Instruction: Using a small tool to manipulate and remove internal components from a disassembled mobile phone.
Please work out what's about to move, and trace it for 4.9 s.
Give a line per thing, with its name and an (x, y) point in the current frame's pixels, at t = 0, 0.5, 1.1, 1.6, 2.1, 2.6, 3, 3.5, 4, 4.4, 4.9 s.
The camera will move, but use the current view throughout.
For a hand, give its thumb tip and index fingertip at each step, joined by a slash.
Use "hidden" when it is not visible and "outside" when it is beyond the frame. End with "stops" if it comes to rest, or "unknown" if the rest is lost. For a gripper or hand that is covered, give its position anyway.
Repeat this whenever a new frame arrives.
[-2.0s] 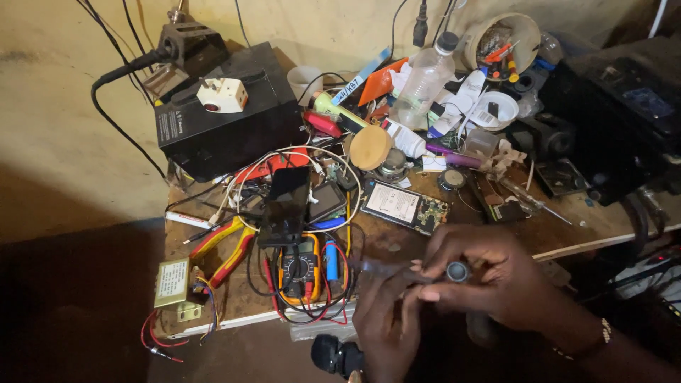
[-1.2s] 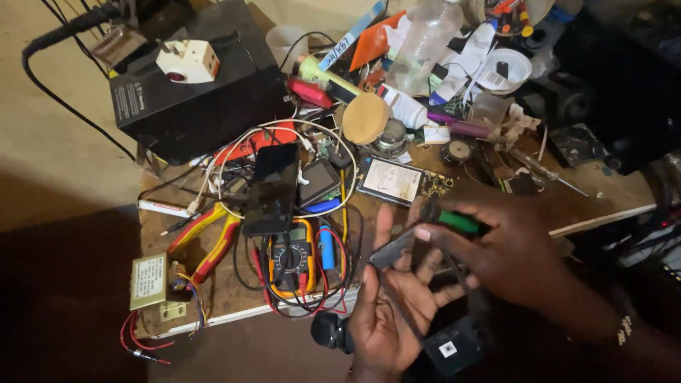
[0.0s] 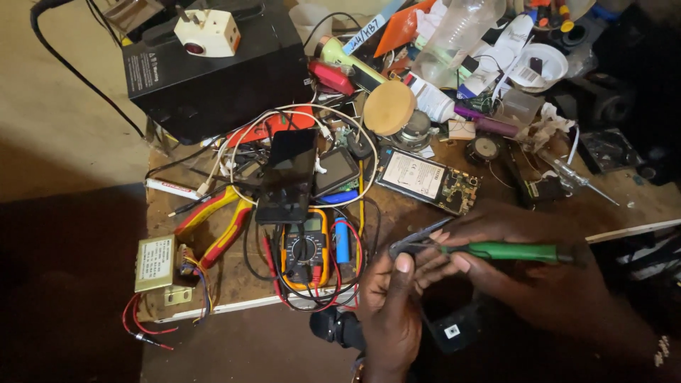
green-handled precision screwdriver: (500, 251) (500, 256) (498, 261) (499, 255) (498, 260) (501, 274) (500, 274) (505, 265) (508, 263) (507, 267) (504, 268)
black plastic phone midframe: (438, 285) (441, 297) (441, 298) (448, 295) (448, 297) (445, 297) (446, 297) (451, 295) stops
left hand: (405, 258)/(426, 240) (402, 260)/(431, 243) (410, 259)/(433, 246) (424, 276)/(432, 242) (411, 300)/(428, 243) (416, 283)/(422, 227) (416, 285)/(422, 228) (418, 289)/(427, 239) (418, 290)/(427, 240) (418, 290)/(422, 229) (418, 288)/(410, 221)
right hand: (457, 261)/(444, 243) (451, 262)/(439, 253) (446, 269)/(435, 264) (447, 268)/(442, 266) (443, 271)/(440, 266) (444, 292)/(442, 287) (445, 294)/(444, 294) (452, 276)/(449, 277) (455, 280)/(450, 277) (454, 279)/(450, 280) (453, 283)/(454, 287)

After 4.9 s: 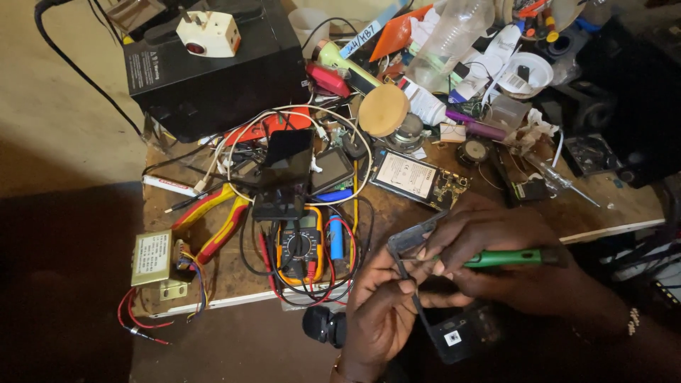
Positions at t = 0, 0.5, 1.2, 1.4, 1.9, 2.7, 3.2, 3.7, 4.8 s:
green-handled precision screwdriver: (492, 259) (493, 258) (485, 263) (489, 268) (446, 308) (444, 314) (438, 320) (431, 318) (420, 311)
black plastic phone midframe: (443, 288) (441, 289) (434, 285) (434, 285) (412, 251) (408, 246) (404, 241) (399, 240) (395, 243)
left hand: (411, 280)/(404, 218) (410, 282)/(419, 235) (399, 261)/(414, 235) (398, 259)/(415, 239) (391, 253)/(404, 211) (386, 256)/(402, 211) (386, 256)/(392, 209) (373, 252)/(395, 211) (373, 262)/(380, 215)
right hand: (444, 273)/(445, 277) (442, 273)/(442, 272) (438, 273)/(435, 271) (440, 271)/(430, 268) (404, 284)/(405, 276) (402, 295)/(401, 278) (398, 294)/(394, 276) (389, 290)/(393, 278) (382, 293)/(378, 276)

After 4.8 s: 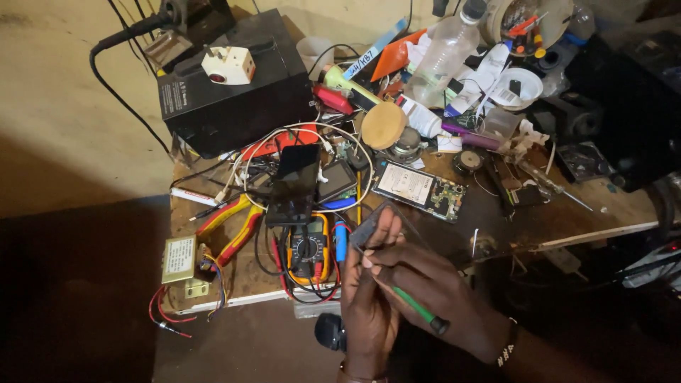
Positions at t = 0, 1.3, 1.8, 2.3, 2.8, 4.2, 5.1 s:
green-handled precision screwdriver: (410, 301) (403, 307) (414, 298) (444, 273) (425, 286) (492, 238) (480, 219)
black plastic phone midframe: (388, 243) (386, 245) (398, 247) (404, 270) (395, 275) (466, 310) (422, 241)
left hand: (369, 259)/(377, 220) (372, 263)/(379, 226) (390, 270)/(382, 232) (368, 264)/(375, 232) (362, 259)/(372, 232) (327, 258)/(381, 261) (381, 257)/(393, 237)
right hand: (376, 285)/(373, 271) (370, 291)/(367, 276) (384, 283)/(380, 262) (401, 260)/(403, 250) (383, 274)/(381, 265) (476, 265)/(459, 262) (488, 172)/(451, 189)

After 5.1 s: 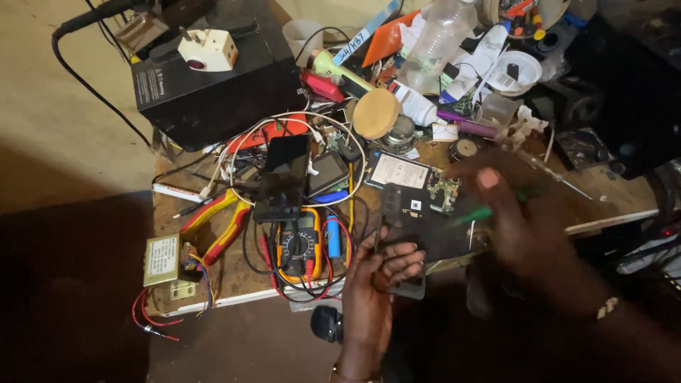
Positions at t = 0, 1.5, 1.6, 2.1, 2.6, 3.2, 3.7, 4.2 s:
green-handled precision screwdriver: (479, 215) (427, 225) (427, 224) (420, 229) (417, 229) (410, 219) (397, 216) (405, 211)
black plastic phone midframe: (417, 236) (407, 220) (406, 219) (401, 220) (401, 219) (397, 215) stops
left hand: (375, 253)/(387, 232) (391, 265)/(382, 221) (391, 264)/(381, 221) (393, 257)/(380, 219) (390, 257)/(378, 219) (391, 259)/(373, 219) (388, 257)/(370, 219) (385, 253)/(367, 218)
right hand: (488, 165)/(448, 183) (396, 239)/(396, 235) (396, 240)/(396, 237) (391, 245)/(390, 245) (386, 251)/(388, 248) (382, 243)/(383, 242) (378, 248)/(376, 244) (382, 246)/(382, 237)

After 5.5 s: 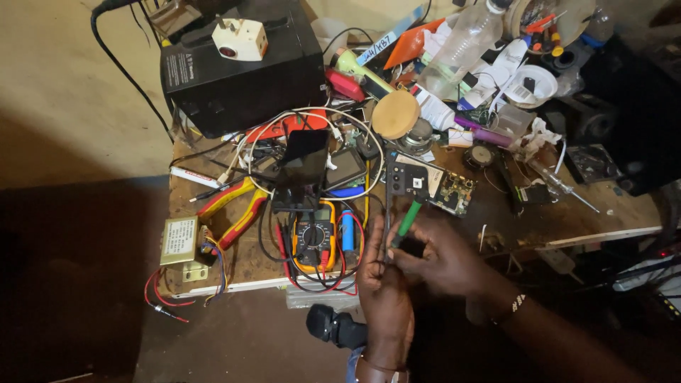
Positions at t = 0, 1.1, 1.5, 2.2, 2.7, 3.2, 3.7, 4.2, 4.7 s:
green-handled precision screwdriver: (408, 219) (419, 221) (424, 221) (421, 223) (419, 246) (429, 242) (430, 248) (430, 249) (431, 255)
black plastic phone midframe: (405, 211) (404, 198) (419, 189) (408, 187) (398, 195) (406, 191) (409, 194) (413, 196) (415, 196)
left hand: (397, 249)/(378, 216) (408, 247)/(385, 213) (410, 252)/(402, 224) (413, 251)/(405, 230) (410, 255)/(411, 256) (417, 259)/(407, 244) stops
right hand: (387, 250)/(386, 243) (403, 244)/(411, 245) (406, 244)/(402, 243) (406, 252)/(404, 244) (414, 257)/(421, 251) (416, 256)/(424, 252) (409, 267)/(424, 257) (415, 265)/(424, 254) (414, 274)/(422, 255)

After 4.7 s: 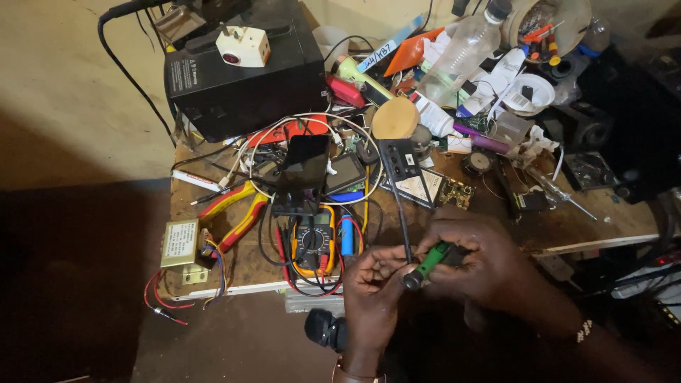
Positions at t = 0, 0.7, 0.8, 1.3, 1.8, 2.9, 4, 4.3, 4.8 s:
green-handled precision screwdriver: (430, 262) (449, 254) (470, 236) (501, 180) (449, 194) (471, 253) (471, 286) (458, 298) (489, 253)
black plastic phone midframe: (414, 203) (414, 204) (424, 200) (423, 207) (429, 219) (392, 241) (400, 264) (381, 260) (387, 234)
left hand: (415, 265)/(407, 252) (407, 261)/(402, 245) (406, 260)/(404, 244) (405, 256)/(403, 242) (410, 261)/(400, 237) (394, 261)/(405, 238) (388, 261)/(401, 235) (368, 252)/(395, 239) (386, 255)/(405, 252)
right hand: (413, 280)/(421, 262) (436, 259)/(438, 255) (454, 239)/(453, 242) (480, 212)/(487, 176) (440, 205)/(427, 226) (426, 264)/(418, 259) (416, 286)/(414, 287) (412, 288)/(409, 290) (440, 253)/(436, 247)

